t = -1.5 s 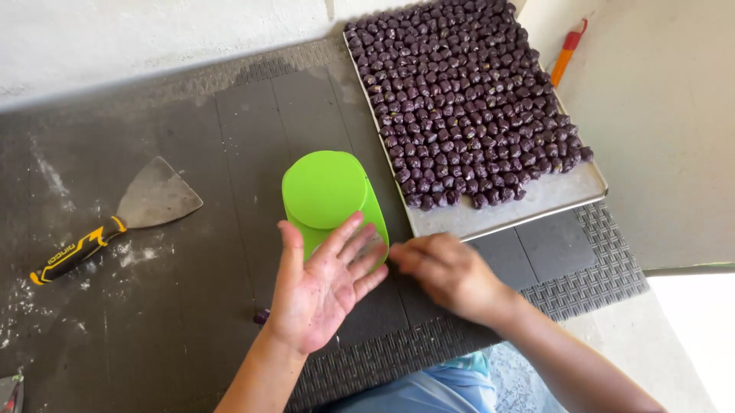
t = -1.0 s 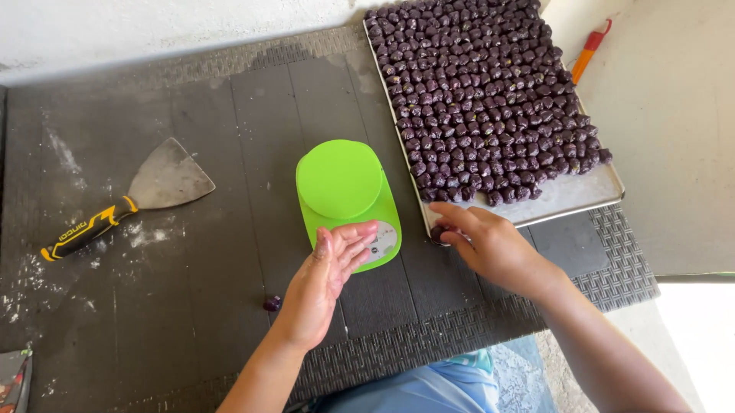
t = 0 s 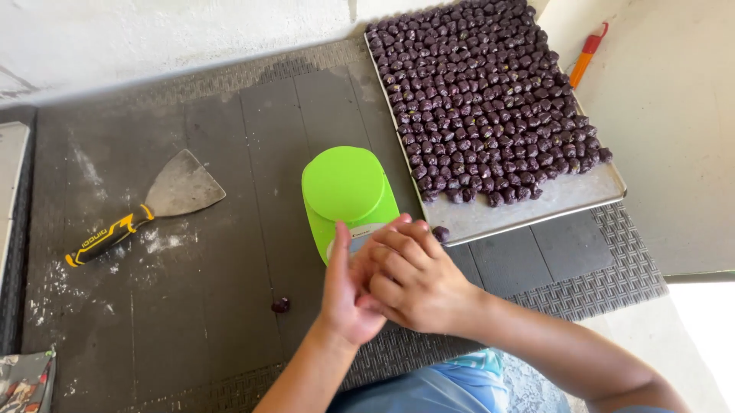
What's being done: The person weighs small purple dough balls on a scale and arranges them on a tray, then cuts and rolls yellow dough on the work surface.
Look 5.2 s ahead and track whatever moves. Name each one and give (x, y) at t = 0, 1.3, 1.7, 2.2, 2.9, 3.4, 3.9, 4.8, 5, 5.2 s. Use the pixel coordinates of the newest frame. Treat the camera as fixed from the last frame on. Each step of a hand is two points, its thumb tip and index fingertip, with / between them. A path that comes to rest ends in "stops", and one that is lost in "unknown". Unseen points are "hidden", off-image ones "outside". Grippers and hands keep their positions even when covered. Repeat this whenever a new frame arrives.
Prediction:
left hand: (341, 225)/(411, 221) (309, 255)/(379, 238) (293, 263)/(362, 258) (323, 251)/(381, 237) (301, 295)/(352, 218) (236, 265)/(325, 231) (244, 291)/(311, 262) (371, 320)/(415, 257) (312, 257)/(394, 232) (365, 277)/(444, 265)
right hand: (360, 301)/(380, 283) (459, 239)/(445, 216) (453, 238)/(438, 206) (392, 290)/(393, 268) (311, 404)/(278, 390) (398, 322)/(379, 302) (470, 241)/(467, 220) (350, 346)/(356, 289) outside/(297, 354) outside/(277, 366)

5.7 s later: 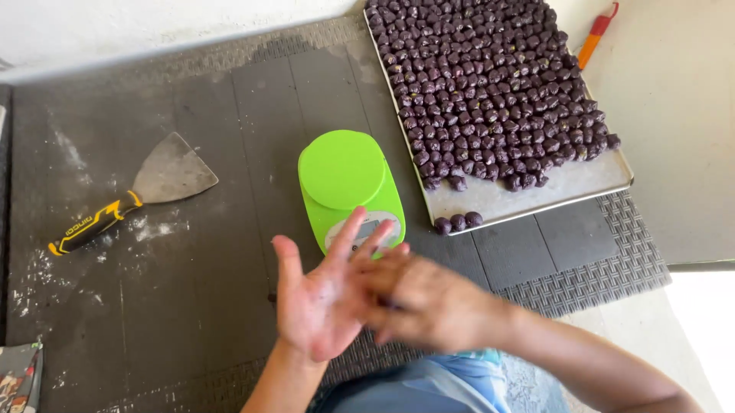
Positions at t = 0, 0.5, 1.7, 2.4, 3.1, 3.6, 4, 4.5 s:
green digital kitchen scale: (350, 195) (350, 195) (350, 195) (350, 195) (350, 195) (347, 190) (325, 138) (319, 132)
purple dough ball: (388, 302) (488, 210) stops
large lump of purple dough: hidden hidden hidden hidden (270, 185) (247, 211) (292, 251) (355, 307)
left hand: (276, 238)/(364, 211) (259, 259)/(328, 227) (368, 245)/(439, 225) (374, 263)/(442, 251) (281, 219)/(272, 188) (248, 214)/(251, 192) (292, 295)/(279, 272) (226, 319)/(219, 260)
right hand: (359, 326)/(363, 318) (491, 218)/(480, 194) outside/(271, 308) outside/(279, 324) (425, 209)/(436, 196) (373, 261)/(369, 234) (344, 206)/(342, 172) (348, 256)/(351, 302)

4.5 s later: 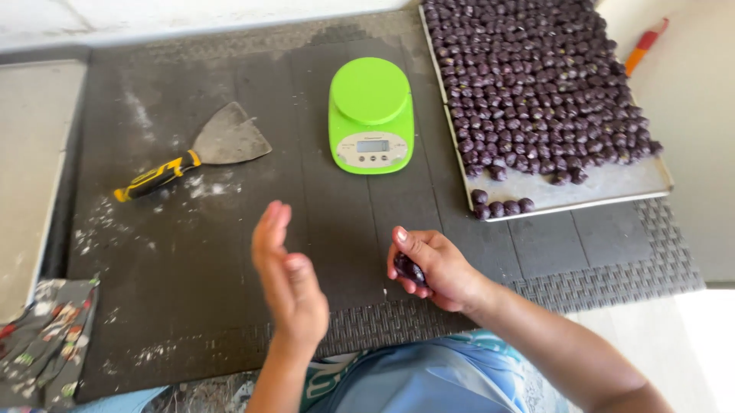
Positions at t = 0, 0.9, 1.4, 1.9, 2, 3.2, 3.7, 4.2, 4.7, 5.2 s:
metal scraper with black and yellow handle: (197, 156) (197, 156) (197, 156) (197, 156) (197, 156) (197, 156) (190, 175) (561, 206) (515, 195) (428, 179)
large lump of purple dough: (409, 268) (344, 231) (313, 212) (331, 216) (317, 218) (355, 260) (364, 253) (386, 242) (378, 260) (372, 265)
left hand: (293, 264)/(285, 215) (237, 310)/(241, 255) (239, 316)/(240, 258) (251, 304)/(254, 253) (253, 288)/(249, 252) (372, 294)/(343, 229) (195, 193)/(181, 194) (399, 234)/(399, 212) (418, 256)/(413, 245) (420, 261)/(411, 244)
right hand: (397, 228)/(393, 274) (337, 299)/(324, 230) (224, 214)/(215, 150) (274, 262)/(260, 208) (239, 228)/(231, 169) (355, 257)/(358, 192) (400, 263)/(390, 221) (525, 191)/(511, 172) (505, 171)/(512, 177) (405, 159)/(413, 172)

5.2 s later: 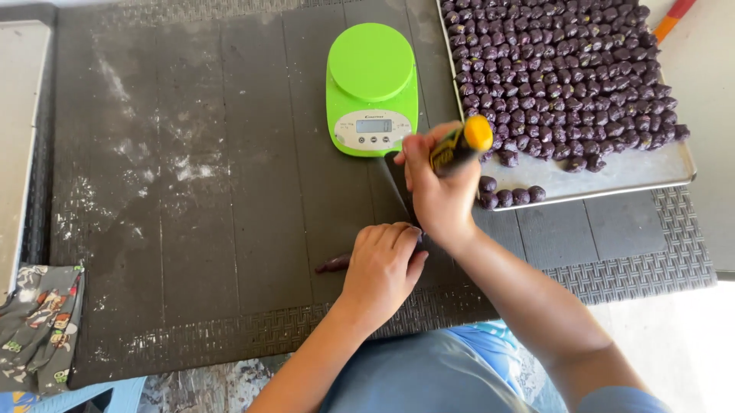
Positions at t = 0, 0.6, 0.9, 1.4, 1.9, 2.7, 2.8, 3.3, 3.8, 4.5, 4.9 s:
green digital kitchen scale: (372, 89) (372, 89) (372, 89) (372, 89) (372, 89) (367, 91) (378, 105) (387, 139) stops
metal scraper with black and yellow handle: (436, 166) (391, 186) (383, 185) (361, 191) (309, 216) (241, 207) stops
large lump of purple dough: (373, 252) (378, 261) (363, 255) (342, 268) (321, 284) hidden hidden hidden hidden hidden hidden
purple dough piece: hidden hidden hidden hidden hidden (332, 258) (329, 255) (377, 165) (379, 137) (381, 101) (381, 101)
left hand: (423, 250)/(415, 232) (390, 259)/(382, 247) (374, 262)/(367, 248) (355, 269)/(347, 256) (332, 278)/(317, 272) (326, 270)/(319, 251) (322, 266)/(316, 249) (375, 177)/(361, 165) (326, 231)/(321, 209) (556, 320)/(582, 330) (437, 293)/(418, 275)
right hand: (412, 145)/(421, 159) (354, 173)/(371, 182) (350, 169)/(364, 182) (315, 177)/(337, 182) (265, 195)/(296, 195) (312, 52)/(331, 12) (325, 69)/(343, 38) (377, 175)/(368, 150) (455, 84)/(439, 90) (446, 103)/(428, 104) (432, 280)/(415, 280)

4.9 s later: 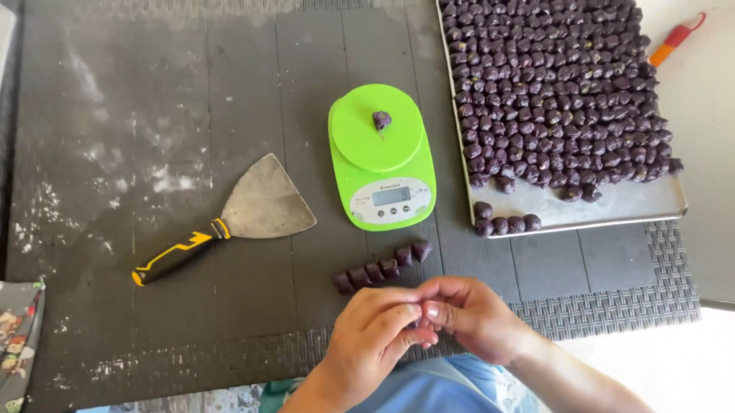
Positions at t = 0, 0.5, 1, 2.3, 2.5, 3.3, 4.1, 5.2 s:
purple dough piece: (342, 282) (342, 282) (342, 282) (359, 122) (376, 94) (376, 94) hidden hidden
purple dough piece: (358, 276) (358, 276) (358, 276) (358, 276) (358, 276) (358, 276) (363, 275) (370, 120)
left hand: (433, 329)/(414, 310) (377, 274)/(378, 272) (303, 278)/(305, 262) (363, 136)/(375, 108) (349, 124)/(379, 77) (312, 221)/(326, 207) (369, 291)/(358, 274) (328, 164)/(332, 153)
right hand: (427, 312)/(409, 308) (399, 249)/(391, 242) (410, 60)/(396, 47) (544, 179)/(533, 173) (524, 174)/(518, 180) (442, 115)/(431, 98) (566, 146)/(547, 169) (415, 134)/(387, 113)

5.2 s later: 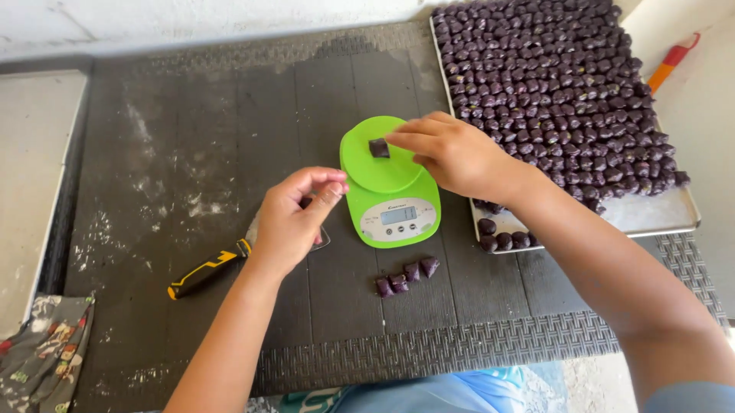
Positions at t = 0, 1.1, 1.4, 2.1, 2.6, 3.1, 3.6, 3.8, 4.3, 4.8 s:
purple dough piece: (378, 148) (397, 144) (399, 146) (406, 139) hidden hidden hidden hidden hidden hidden
purple dough piece: (384, 287) (384, 287) (384, 287) (384, 287) (381, 280) (377, 139) stops
left hand: (340, 187)/(343, 178) (333, 195)/(337, 190) (333, 202)/(341, 195) (380, 268)/(383, 256) (393, 290)/(386, 270) (373, 156)/(371, 127) (422, 324)/(420, 315) (413, 320)/(414, 317) (385, 312)/(383, 302) (387, 310)/(387, 311)
right hand: (419, 158)/(392, 141) (391, 160)/(386, 132) (425, 114)/(415, 104) (408, 147)/(401, 131) (575, 196)/(572, 207) (539, 213)/(548, 188) (430, 324)/(415, 305) (420, 320)/(411, 310) (386, 138)/(384, 133) (401, 108)/(394, 93)

